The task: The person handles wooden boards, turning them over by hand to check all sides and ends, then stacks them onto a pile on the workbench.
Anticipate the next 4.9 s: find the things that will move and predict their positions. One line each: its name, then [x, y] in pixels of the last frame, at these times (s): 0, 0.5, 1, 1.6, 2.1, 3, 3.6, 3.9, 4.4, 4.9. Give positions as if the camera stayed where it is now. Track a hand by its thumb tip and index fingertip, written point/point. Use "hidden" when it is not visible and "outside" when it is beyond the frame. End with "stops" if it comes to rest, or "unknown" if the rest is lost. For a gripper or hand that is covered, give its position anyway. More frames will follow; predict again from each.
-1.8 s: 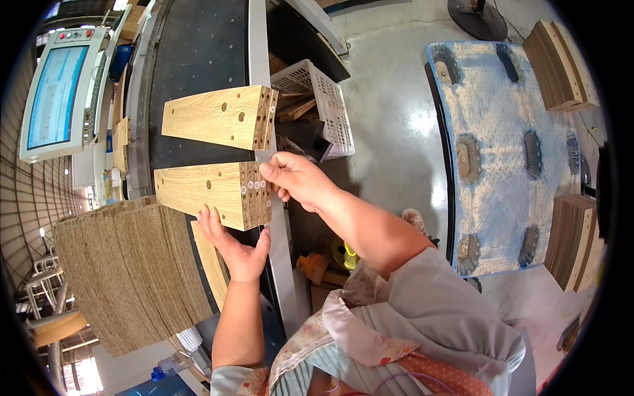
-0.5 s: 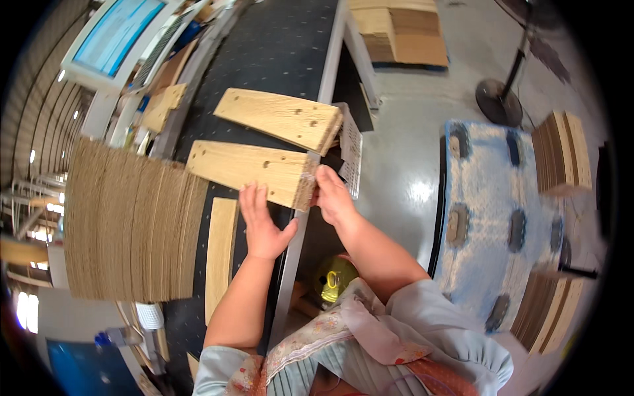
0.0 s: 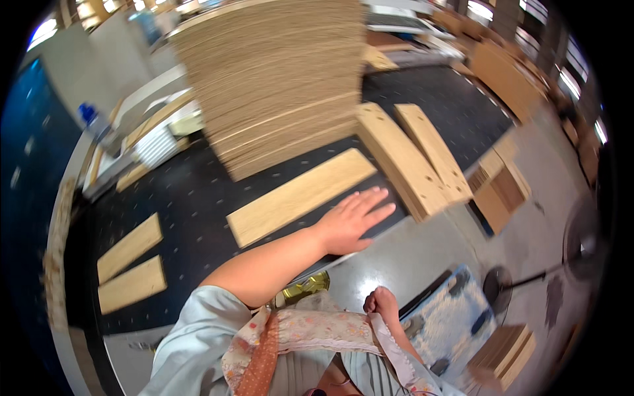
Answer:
plain light wooden board: [301, 197] [301, 197] [301, 197] [301, 197] [301, 197] [301, 197] [301, 201] [304, 199] [262, 234] [256, 236]
plain light wooden board: hidden hidden hidden hidden hidden hidden hidden [237, 6] [237, 6] [214, 17]
wooden board with large drilled holes: hidden [144, 169] [144, 169] [139, 191] [120, 232] stops
wooden board with small drilled holes: hidden hidden hidden [147, 201] [127, 240] [125, 242] hidden hidden hidden hidden
wooden board with small drilled holes: [129, 247] [129, 247] [129, 247] [129, 247] [129, 247] [131, 266] [133, 267] [125, 268] stops
wooden board with small drilled holes: [132, 285] [132, 285] [132, 285] [132, 285] [132, 285] [133, 294] [135, 296] [119, 296] stops
left hand: [366, 240]/[389, 205] [150, 248]/[139, 224] [128, 207]/[121, 198] [117, 217]/[116, 216] [102, 264]/[97, 263] [113, 293]/[106, 286] [142, 305]/[131, 282] [159, 291]/[142, 259] [227, 291]/[217, 256] [224, 281]/[219, 247]
right hand: [377, 285]/[375, 298] [227, 268]/[230, 271] [214, 156]/[222, 138] [198, 190]/[191, 173] [178, 218]/[176, 200] [184, 263]/[177, 245] [308, 221]/[287, 196] [294, 225]/[271, 200] [202, 69]/[209, 30] [187, 55]/[187, 43]

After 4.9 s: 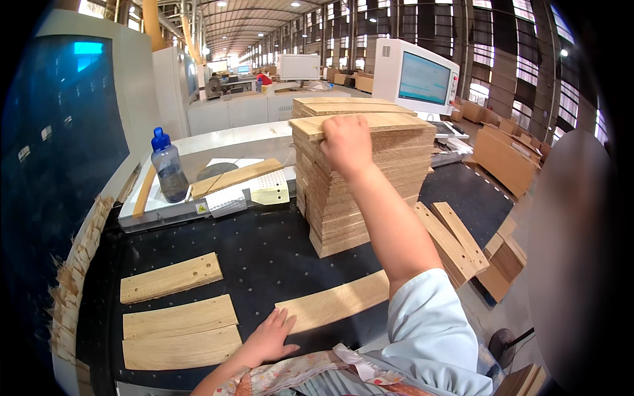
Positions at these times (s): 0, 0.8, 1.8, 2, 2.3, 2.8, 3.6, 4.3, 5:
plain light wooden board: [337, 303] [333, 316] [334, 309] [335, 319] [332, 307] [269, 264] [252, 270] [243, 264] [196, 265]
plain light wooden board: [363, 123] [320, 304] [332, 304] [334, 314] [327, 303] [249, 266] [203, 277] [201, 271] [181, 269]
left hand: [297, 343]/[292, 313] [260, 322]/[269, 311] [288, 339]/[295, 304] [294, 351]/[305, 315] [293, 338]/[300, 308] [255, 334]/[260, 296] [201, 336]/[233, 301] [203, 327]/[230, 292] [212, 333]/[220, 292]
right hand: [322, 141]/[325, 131] [336, 317]/[308, 297] [344, 326]/[321, 295] [339, 339]/[316, 308] [344, 326]/[351, 297] [260, 320]/[279, 274] [286, 311]/[240, 297] [264, 309]/[240, 278] [214, 323]/[224, 276]

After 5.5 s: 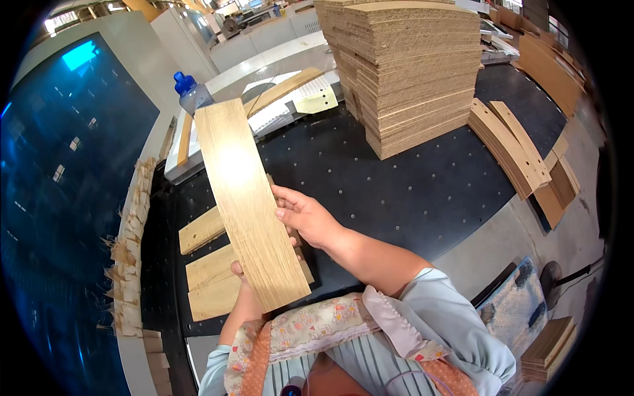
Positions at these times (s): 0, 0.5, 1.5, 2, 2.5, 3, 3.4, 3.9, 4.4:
plain light wooden board: [250, 203] [256, 195] [250, 169] [238, 162] [188, 184] [181, 178] stops
plain light wooden board: [287, 233] [262, 205] [251, 175] [239, 169] [189, 190] [182, 183] stops
left hand: [233, 269]/[272, 219] [236, 247]/[277, 210] [298, 250]/[275, 195] [288, 239]/[267, 186] [211, 213]/[211, 181] [225, 185]/[223, 178] [206, 179]/[207, 178] [206, 170]/[206, 175] [205, 170]/[209, 175]
right hand: [276, 210]/[267, 189] [280, 198]/[271, 172] [300, 188]/[282, 173] [292, 206]/[276, 179] [382, 230]/[385, 214] [396, 251]/[398, 243] stops

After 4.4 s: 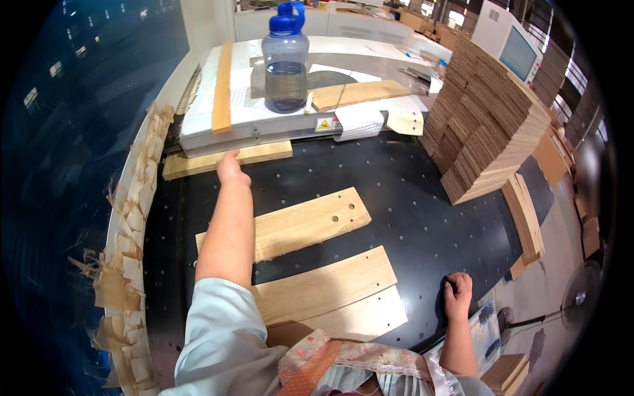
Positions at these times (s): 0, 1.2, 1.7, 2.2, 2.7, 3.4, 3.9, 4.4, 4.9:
plain light wooden board: [228, 158] [237, 156] [231, 157] [253, 186] stops
plain light wooden board: [229, 164] [237, 162] [231, 162] [254, 193] stops
wooden board with large drilled holes: [287, 227] [287, 227] [287, 227] [297, 227] [295, 226] [271, 198] [283, 193] [311, 210] [311, 210]
left hand: [235, 148]/[230, 154] [228, 136]/[233, 138] [215, 143]/[214, 146] [276, 247]/[282, 199] [267, 244]/[275, 197] [249, 217]/[252, 174] [259, 212]/[267, 175] [289, 247]/[289, 218] [285, 251]/[282, 213]
right hand: [448, 285]/[451, 280] [440, 286]/[443, 280] [439, 283]/[441, 277] [436, 284]/[438, 280] [434, 286]/[435, 281] stops

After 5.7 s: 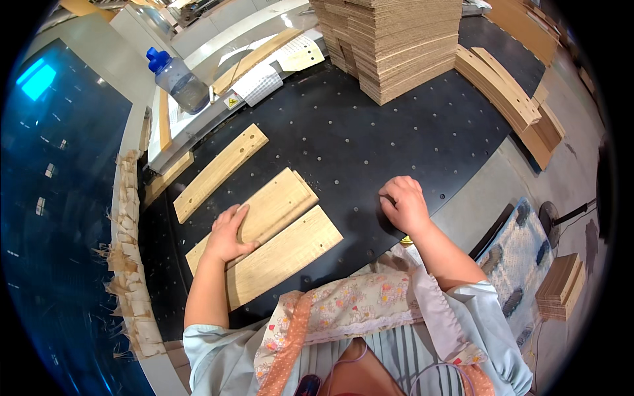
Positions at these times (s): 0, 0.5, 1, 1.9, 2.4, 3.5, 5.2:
wooden board with small drilled holes: [245, 219] [245, 225] [267, 255] [245, 216] [243, 212] [229, 195] [220, 216]
wooden board with small drilled holes: [262, 229] [249, 232] [268, 260] [249, 223] [250, 219] [239, 207] [239, 222]
wooden board with small drilled holes: [278, 258] [278, 258] [273, 265] [255, 232] [255, 229] [248, 219] [246, 235]
left hand: [255, 243]/[246, 205] [247, 253]/[243, 212] [266, 291]/[263, 243] [236, 252]/[218, 222] [239, 257]/[232, 223] [222, 260]/[213, 249] [219, 263]/[213, 251]
right hand: [386, 199]/[385, 193] [385, 197]/[384, 192] [383, 201]/[382, 195] [301, 188]/[274, 165] [309, 198]/[282, 192] [283, 185]/[275, 186] [282, 191]/[264, 192]

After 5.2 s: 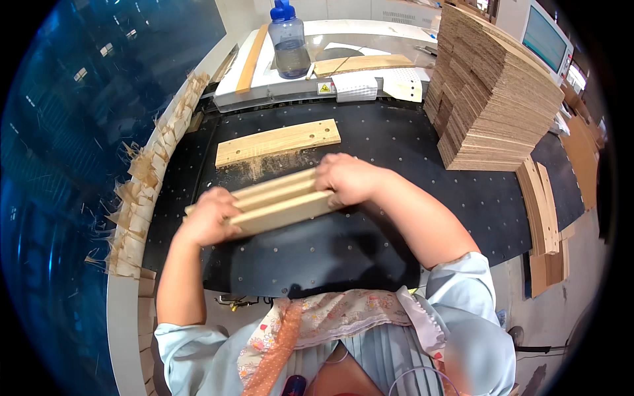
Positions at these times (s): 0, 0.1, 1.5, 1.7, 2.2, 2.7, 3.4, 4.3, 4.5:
wooden board with small drilled holes: [271, 185] [275, 191] [282, 100] [291, 104] [287, 96] [320, 114] [321, 125] [341, 212] [340, 211]
wooden board with small drilled holes: [275, 198] [279, 203] [253, 119] [271, 124] [274, 114] [318, 138] [337, 130] [343, 229] [343, 227]
wooden board with small drilled holes: [280, 214] [284, 219] [234, 160] [257, 151] [263, 148] [319, 163] [358, 137] [345, 247] [346, 245]
left hand: [233, 223]/[234, 209] [241, 234]/[243, 220] [269, 205]/[249, 169] [273, 200]/[253, 160] [299, 196]/[282, 157] [155, 212]/[140, 189] [339, 214]/[332, 187] [296, 271]/[315, 241] [292, 265]/[302, 247]
right hand: [330, 192]/[313, 184] [337, 203]/[321, 195] [292, 221]/[287, 204] [296, 209]/[293, 193] [311, 205]/[305, 185] [356, 159]/[354, 150] [337, 213]/[330, 193] [365, 247]/[360, 237] [381, 244]/[375, 233]

